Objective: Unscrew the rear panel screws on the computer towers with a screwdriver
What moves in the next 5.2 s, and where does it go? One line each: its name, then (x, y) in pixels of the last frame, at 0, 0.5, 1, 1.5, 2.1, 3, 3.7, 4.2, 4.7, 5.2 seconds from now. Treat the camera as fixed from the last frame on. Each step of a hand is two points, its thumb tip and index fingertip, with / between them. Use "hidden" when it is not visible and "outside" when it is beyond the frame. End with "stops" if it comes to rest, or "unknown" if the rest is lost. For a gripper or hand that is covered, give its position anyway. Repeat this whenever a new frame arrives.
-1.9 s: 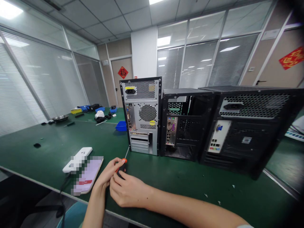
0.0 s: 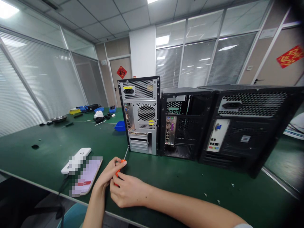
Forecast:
right hand: (114, 194)/(114, 189) (113, 192)/(113, 188) (113, 192)/(114, 188) (112, 191)/(115, 189) (112, 190)/(115, 189) (111, 189)/(115, 188) (111, 188)/(115, 188) (112, 187)/(116, 187) (113, 187)/(115, 186) (114, 191)/(115, 188)

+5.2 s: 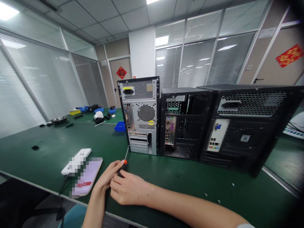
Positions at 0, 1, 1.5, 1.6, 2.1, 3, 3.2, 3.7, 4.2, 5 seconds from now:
right hand: (114, 192)/(115, 189) (116, 189)/(115, 186) (116, 188)/(116, 186) (116, 189)/(117, 187) (116, 188)/(117, 188) (114, 186)/(117, 186) (114, 185)/(117, 185) (113, 183)/(117, 184) (114, 182)/(117, 184) (115, 180)/(117, 181)

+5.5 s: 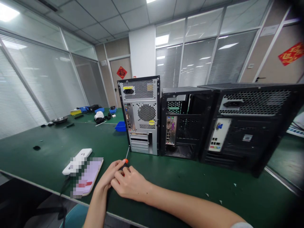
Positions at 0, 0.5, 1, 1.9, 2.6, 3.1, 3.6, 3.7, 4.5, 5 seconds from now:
right hand: (116, 181)/(118, 182) (112, 197)/(113, 193) (115, 194)/(115, 191) (116, 191)/(117, 187) (115, 190)/(118, 187) (114, 189)/(117, 187) stops

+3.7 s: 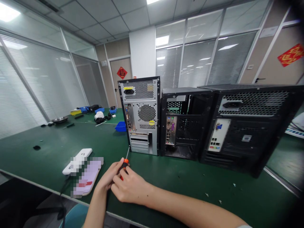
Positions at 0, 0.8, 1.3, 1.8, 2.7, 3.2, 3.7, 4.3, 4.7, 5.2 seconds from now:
right hand: (114, 185)/(118, 185) (115, 184)/(118, 185) (115, 186)/(117, 185) (114, 191)/(115, 188) (116, 191)/(116, 187) (116, 191)/(117, 186) (116, 189)/(117, 186) (116, 188)/(119, 185) (116, 187)/(119, 186) (116, 185)/(119, 184)

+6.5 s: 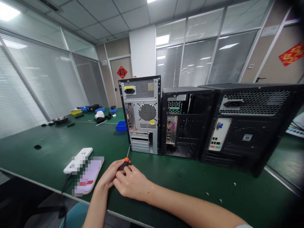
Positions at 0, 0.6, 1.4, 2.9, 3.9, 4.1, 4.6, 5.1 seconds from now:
right hand: (118, 180)/(120, 181) (119, 180)/(121, 182) (118, 185)/(119, 183) (119, 190)/(117, 184) (117, 188)/(119, 185) (117, 187)/(119, 184) stops

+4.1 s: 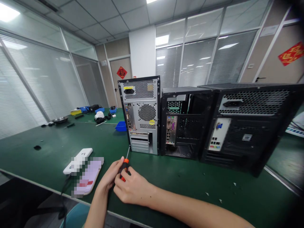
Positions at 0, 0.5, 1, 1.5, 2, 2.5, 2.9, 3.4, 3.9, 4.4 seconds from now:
left hand: (126, 158)/(125, 167) (125, 158)/(129, 163) stops

